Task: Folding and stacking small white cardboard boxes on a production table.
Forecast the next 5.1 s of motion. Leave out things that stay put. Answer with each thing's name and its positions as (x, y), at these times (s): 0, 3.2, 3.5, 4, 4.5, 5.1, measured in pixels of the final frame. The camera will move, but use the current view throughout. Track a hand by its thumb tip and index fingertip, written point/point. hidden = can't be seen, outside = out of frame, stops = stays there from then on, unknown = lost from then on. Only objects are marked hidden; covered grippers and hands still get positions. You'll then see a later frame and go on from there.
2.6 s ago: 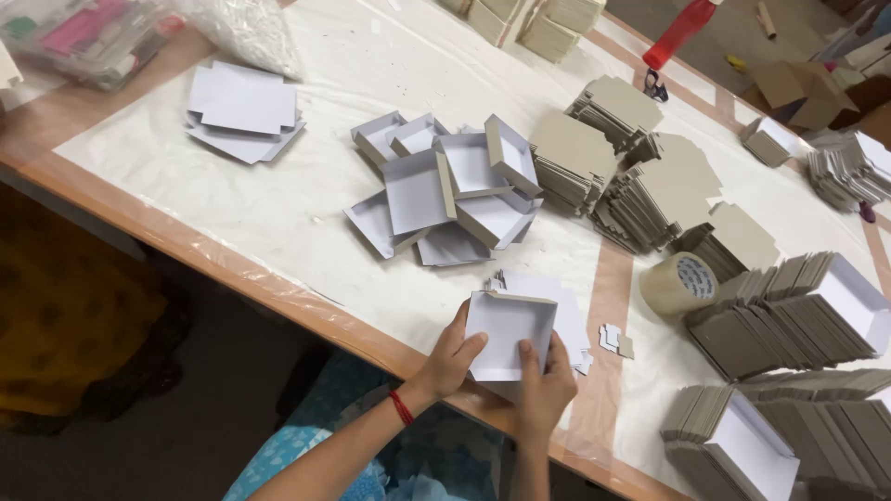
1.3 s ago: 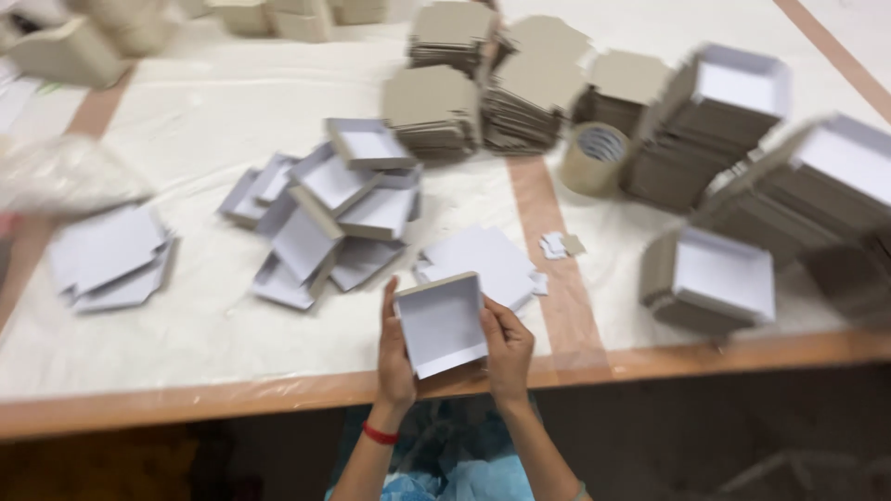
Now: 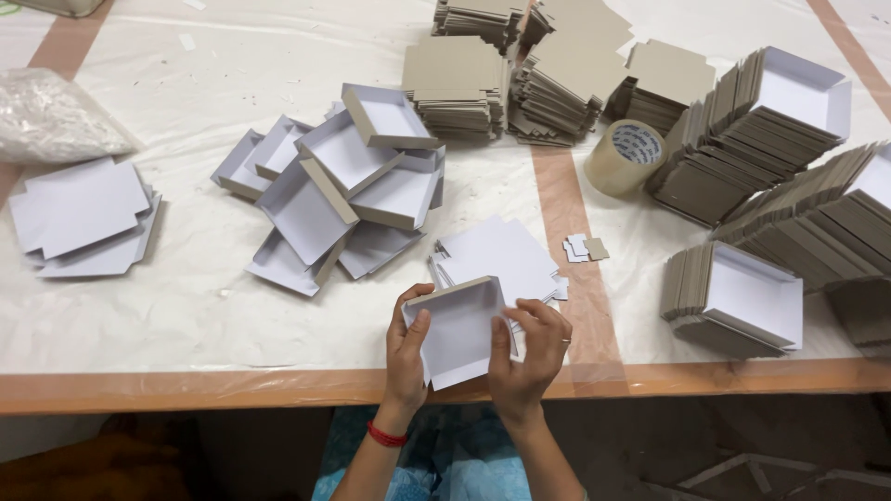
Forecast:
left hand: (425, 311)/(433, 290) (441, 312)/(443, 292) (440, 312)/(444, 291) (438, 310)/(442, 291) (427, 312)/(437, 284) (445, 305)/(447, 281)

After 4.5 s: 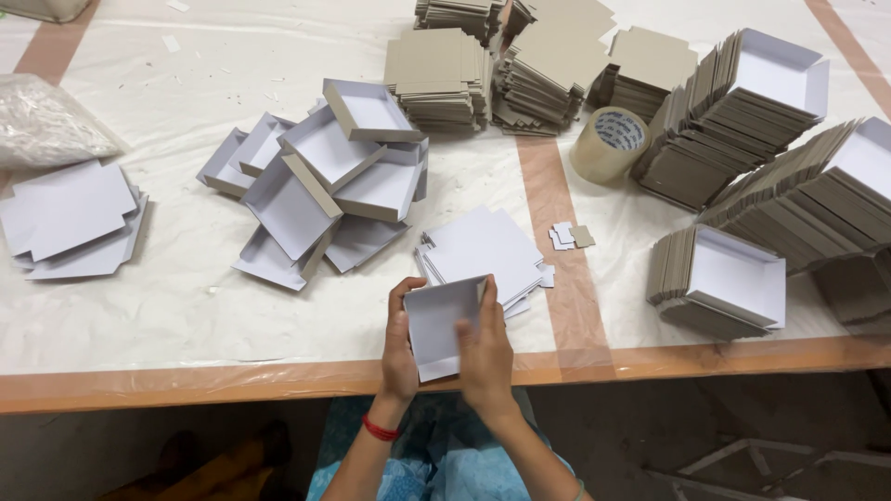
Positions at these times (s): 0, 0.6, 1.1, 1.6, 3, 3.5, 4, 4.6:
white cardboard tray: (445, 327) (450, 319) (456, 313) (448, 324) (405, 311) hidden hidden hidden
white cardboard tray: (291, 206) (291, 206) (291, 206) (289, 205) (393, 307) (386, 310) (387, 307) hidden
white cardboard tray: (331, 147) (331, 147) (331, 147) (331, 147) (331, 147) (331, 147) (362, 173) (418, 304)
left hand: (409, 310)/(419, 281) (428, 302)/(430, 278) (304, 254)/(288, 235) (262, 214)/(246, 206) (358, 287)/(354, 262) (367, 299)/(350, 259) (370, 296)/(348, 259) (371, 292)/(355, 262)
right hand: (459, 318)/(495, 279) (463, 312)/(490, 281) (475, 304)/(489, 278) (467, 309)/(474, 287) (423, 295)/(439, 284) (398, 245)/(395, 214) (408, 199)/(407, 190) (440, 350)/(434, 348)

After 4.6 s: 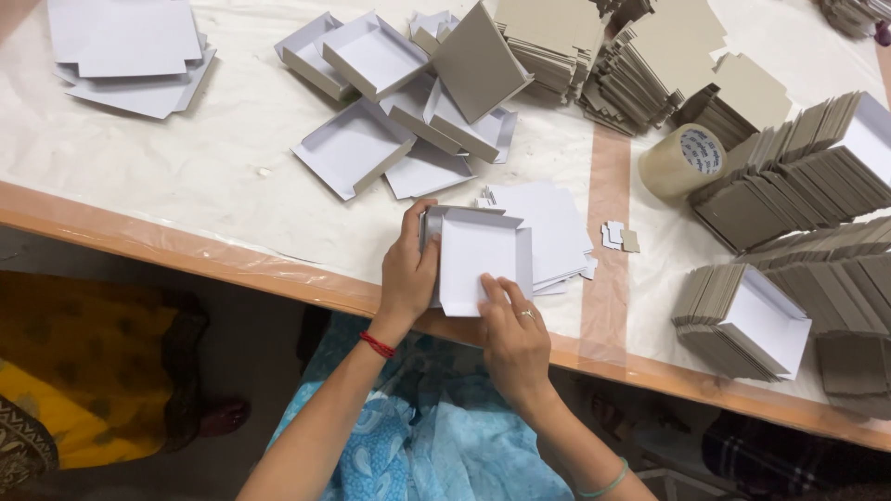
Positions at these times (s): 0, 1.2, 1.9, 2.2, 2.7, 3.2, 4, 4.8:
white cardboard tray: (480, 61) (494, 64) (476, 240) (474, 255) (470, 263) (466, 256) (451, 257) hidden
white cardboard tray: (354, 147) (354, 147) (354, 147) (354, 147) (354, 147) (354, 147) (528, 228) (491, 239)
right hand: (489, 312)/(485, 307) (503, 138)/(511, 131) (514, 279)/(499, 272) (502, 304)/(484, 289) (488, 316)/(481, 296) (478, 278)/(468, 269) (483, 267)/(487, 279) (475, 279)/(461, 273)

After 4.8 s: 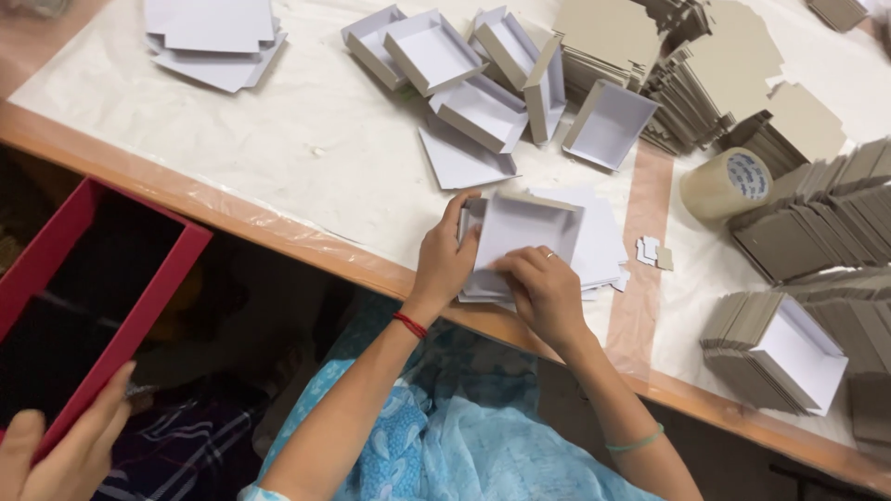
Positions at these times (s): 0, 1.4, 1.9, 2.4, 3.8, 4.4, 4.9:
white cardboard tray: (526, 239) (501, 258) hidden hidden hidden hidden hidden
white cardboard tray: (610, 125) (611, 112) (526, 264) (512, 260) hidden hidden hidden
white cardboard tray: (479, 113) (479, 113) (479, 113) (479, 113) (502, 268) stops
left hand: (471, 219)/(473, 192) (469, 230)/(469, 202) (469, 218)/(472, 207) stops
right hand: (506, 276)/(494, 269) (573, 127)/(584, 114) (516, 316)/(505, 297) (501, 311)/(486, 293) (511, 310)/(513, 306) (508, 326)/(498, 308) (514, 299)/(500, 295)

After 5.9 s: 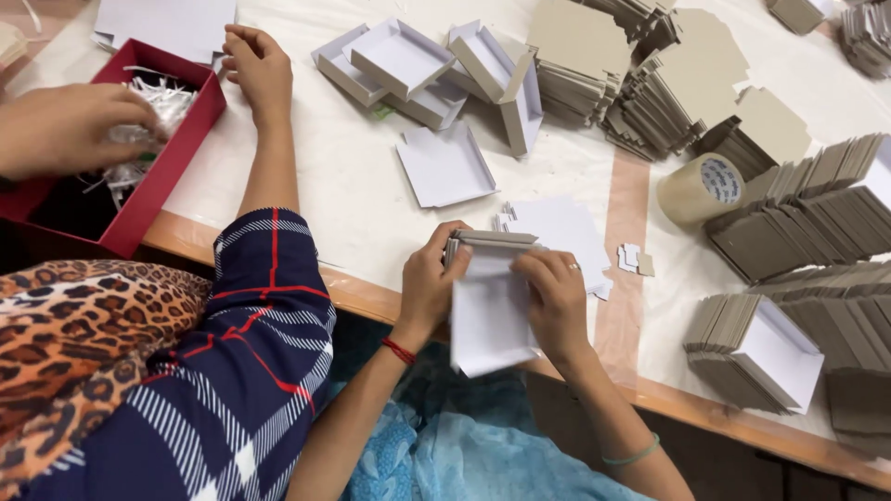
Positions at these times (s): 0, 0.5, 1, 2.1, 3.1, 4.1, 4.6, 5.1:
white cardboard tray: (493, 309) (491, 280) (483, 280) (481, 287) (486, 301) hidden hidden hidden
white cardboard tray: (445, 166) (445, 166) (445, 166) (445, 166) (435, 180) (494, 304) (493, 299) (475, 318)
left hand: (468, 247)/(466, 231) (458, 236)/(467, 230) (459, 236)/(462, 228) (453, 246)/(449, 228) (458, 255)/(454, 235) (454, 249)/(458, 247) (467, 273)/(460, 259) (465, 265)/(465, 255)
right hand: (536, 278)/(523, 262) (536, 251)/(522, 236) (523, 243)/(514, 230) (141, 111)/(137, 95) (457, 214)/(442, 199) (486, 359)/(474, 343) (446, 342)/(429, 282) (449, 266)/(445, 244)

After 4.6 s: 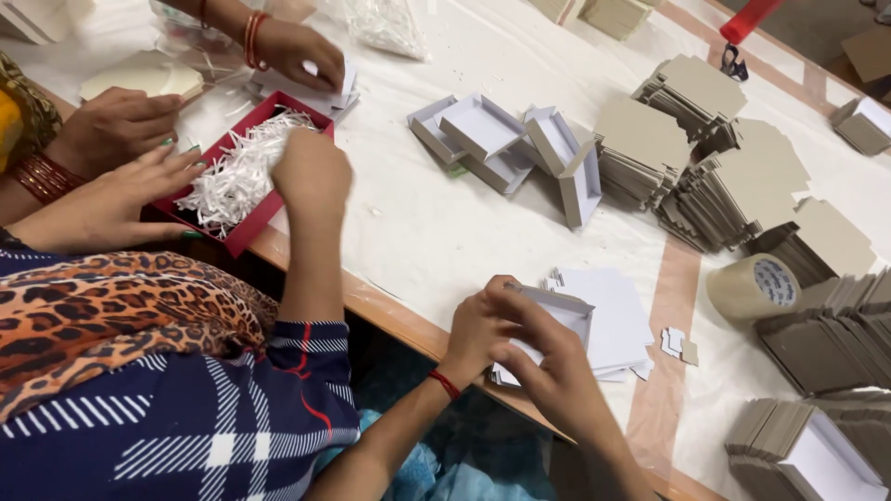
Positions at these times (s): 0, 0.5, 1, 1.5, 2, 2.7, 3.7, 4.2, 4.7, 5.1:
white cardboard tray: (550, 327) (530, 344) (525, 338) (528, 317) (531, 318) hidden hidden hidden hidden hidden
white cardboard tray: (581, 182) (581, 182) (581, 182) (581, 182) (579, 169) (543, 307) (529, 320) (541, 326) (536, 326) (526, 320)
left hand: (519, 308)/(514, 294) (519, 300)/(519, 291) (509, 296)/(514, 278) (498, 285)/(496, 261) (503, 286)/(498, 263) (498, 272)/(501, 264) (506, 279)/(501, 267) stops
right hand: (499, 362)/(488, 305) (507, 296)/(505, 275) (531, 316)/(541, 277) (549, 312)/(576, 296) (561, 200)/(586, 181) (504, 375)/(503, 351) (560, 317)/(565, 302) (575, 318)/(591, 298) (561, 317)/(577, 302) (564, 311)/(580, 316)

